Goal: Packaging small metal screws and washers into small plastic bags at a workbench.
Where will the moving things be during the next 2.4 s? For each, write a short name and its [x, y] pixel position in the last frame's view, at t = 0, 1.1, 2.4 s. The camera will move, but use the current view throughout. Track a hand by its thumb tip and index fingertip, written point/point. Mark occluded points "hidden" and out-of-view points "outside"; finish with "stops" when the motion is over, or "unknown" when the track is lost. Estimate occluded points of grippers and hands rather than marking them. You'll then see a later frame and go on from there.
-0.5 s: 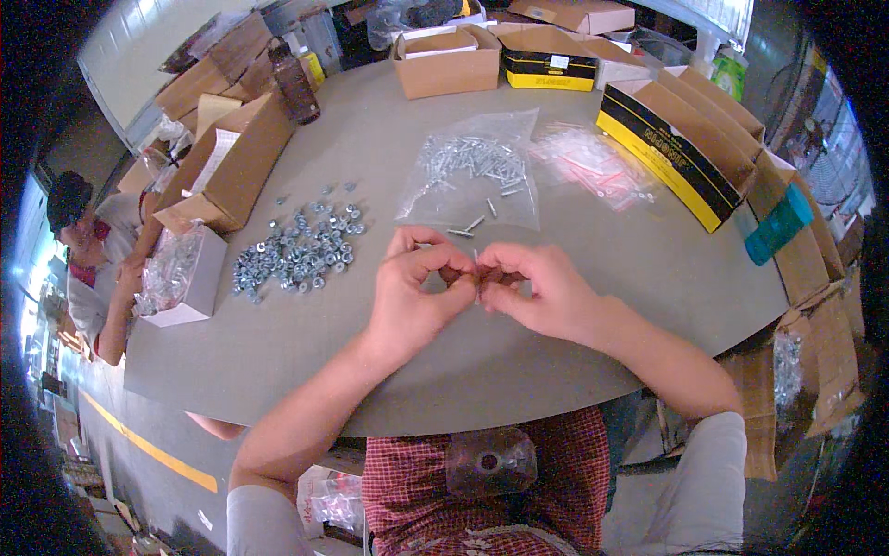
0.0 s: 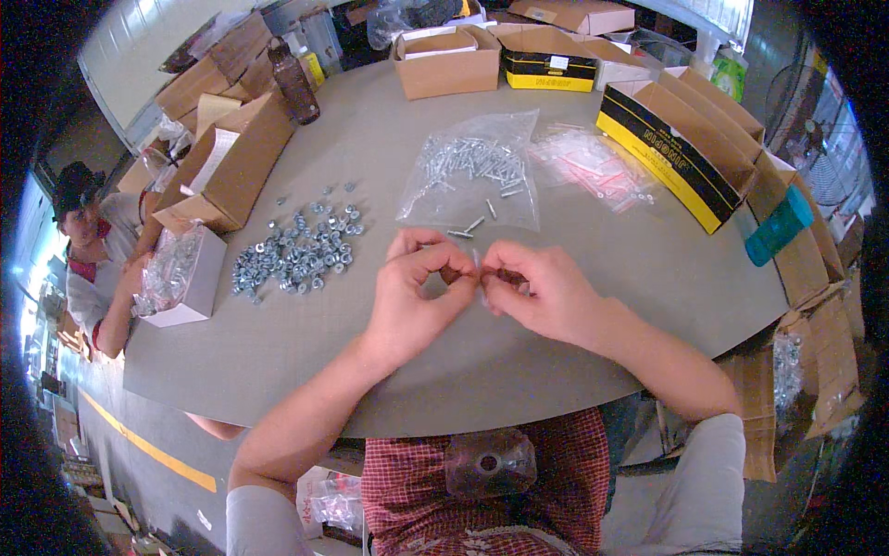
left hand: [467, 281]/[467, 274] [452, 245]/[468, 249] [411, 455]/[397, 443]
right hand: [493, 287]/[490, 279] [506, 312]/[495, 299] [419, 507]/[401, 492]

